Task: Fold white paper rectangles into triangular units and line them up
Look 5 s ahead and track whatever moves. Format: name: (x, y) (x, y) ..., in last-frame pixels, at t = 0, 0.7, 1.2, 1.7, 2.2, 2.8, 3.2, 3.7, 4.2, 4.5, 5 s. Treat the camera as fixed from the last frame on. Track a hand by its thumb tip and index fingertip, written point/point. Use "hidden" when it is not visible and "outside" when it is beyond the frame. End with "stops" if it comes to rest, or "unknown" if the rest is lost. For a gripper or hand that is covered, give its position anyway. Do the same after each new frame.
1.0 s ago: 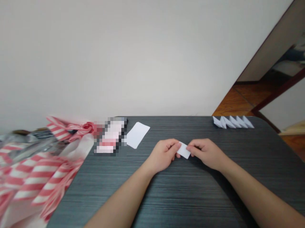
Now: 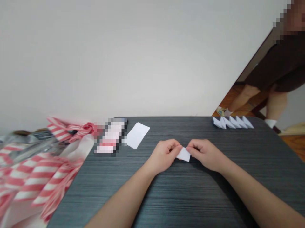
folded white paper: (184, 155) (184, 157) (184, 152) (184, 149) (185, 150) (187, 152) (189, 145) (187, 146) (186, 146) (185, 149) (184, 149)
left hand: (182, 147)/(181, 154) (182, 149)/(183, 157) (180, 145)/(178, 155) (179, 143)/(180, 153) (180, 145)/(179, 154) (183, 148)/(184, 156) (182, 150)/(188, 146) (181, 147)/(186, 147) (178, 145)/(184, 145) (179, 147)/(184, 148) (176, 147)/(182, 148)
right hand: (187, 149)/(190, 155) (186, 151)/(188, 157) (188, 147)/(191, 153) (190, 145)/(193, 151) (190, 145)/(193, 151) (189, 144)/(190, 148) (191, 138)/(192, 142) (191, 140)/(192, 143) (190, 142)/(192, 145) (189, 145)/(185, 144) (188, 146)/(182, 147)

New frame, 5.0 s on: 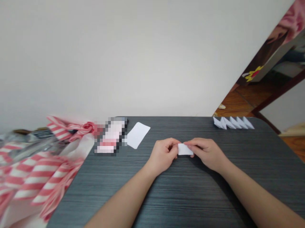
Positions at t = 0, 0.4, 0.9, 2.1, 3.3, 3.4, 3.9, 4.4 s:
left hand: (177, 147)/(183, 148) (177, 144)/(183, 145) (180, 144)/(180, 153) (182, 145)/(181, 155) (184, 148)/(184, 159) stops
right hand: (189, 147)/(182, 147) (189, 146)/(182, 148) (188, 146)/(187, 149) (187, 146)/(192, 154) (187, 146)/(184, 148) (186, 147)/(183, 150) (186, 147)/(185, 152) (186, 146)/(187, 152)

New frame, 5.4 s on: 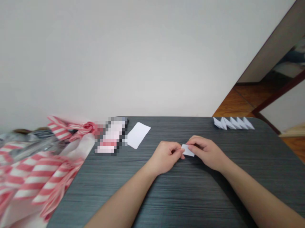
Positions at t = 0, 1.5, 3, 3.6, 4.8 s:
right hand: (189, 147)/(187, 150) (193, 145)/(195, 150) (186, 156)/(185, 153) (185, 156)/(186, 152) (190, 146)/(188, 149)

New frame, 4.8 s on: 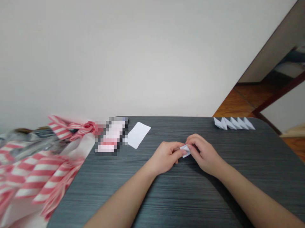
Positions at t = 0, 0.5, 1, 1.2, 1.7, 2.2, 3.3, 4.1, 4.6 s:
left hand: (186, 151)/(188, 155) (184, 148)/(184, 157) (184, 147)/(183, 158) (184, 147)/(186, 153) (184, 148)/(185, 156) (183, 147)/(184, 155) (180, 144)/(182, 151) (182, 147)/(186, 148) (181, 148)/(183, 155)

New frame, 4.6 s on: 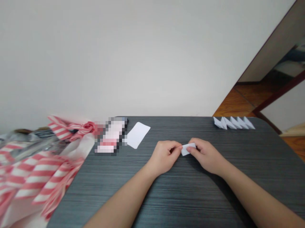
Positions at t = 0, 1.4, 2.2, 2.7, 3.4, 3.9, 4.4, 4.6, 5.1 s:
left hand: (181, 147)/(183, 155) (182, 148)/(180, 160) (180, 145)/(179, 154) (182, 146)/(179, 157) (182, 147)/(181, 157) (184, 145)/(181, 153) (183, 145)/(183, 157) (181, 141)/(184, 155) (181, 146)/(180, 153)
right hand: (188, 148)/(190, 153) (187, 151)/(189, 158) (189, 148)/(190, 155) (187, 150)/(187, 155) (188, 149)/(191, 155) (190, 147)/(188, 149) (191, 146)/(190, 147) (188, 152)/(184, 152) (188, 153)/(181, 150)

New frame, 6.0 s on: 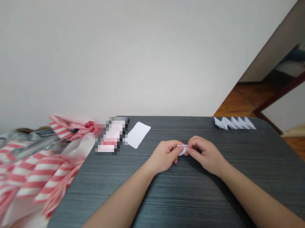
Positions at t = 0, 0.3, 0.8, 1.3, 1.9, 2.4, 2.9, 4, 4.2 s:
left hand: (184, 147)/(186, 155) (187, 151)/(187, 154) (185, 151)/(187, 155) (185, 150)/(187, 156) (185, 149)/(185, 157) (184, 148)/(184, 158) (183, 147)/(182, 159) stops
right hand: (187, 150)/(188, 153) (187, 149)/(189, 150) (188, 148)/(188, 154) (188, 148)/(190, 156) (188, 150)/(189, 158) (188, 150)/(190, 157) (185, 152)/(187, 159) (189, 148)/(188, 155) (189, 148)/(190, 157)

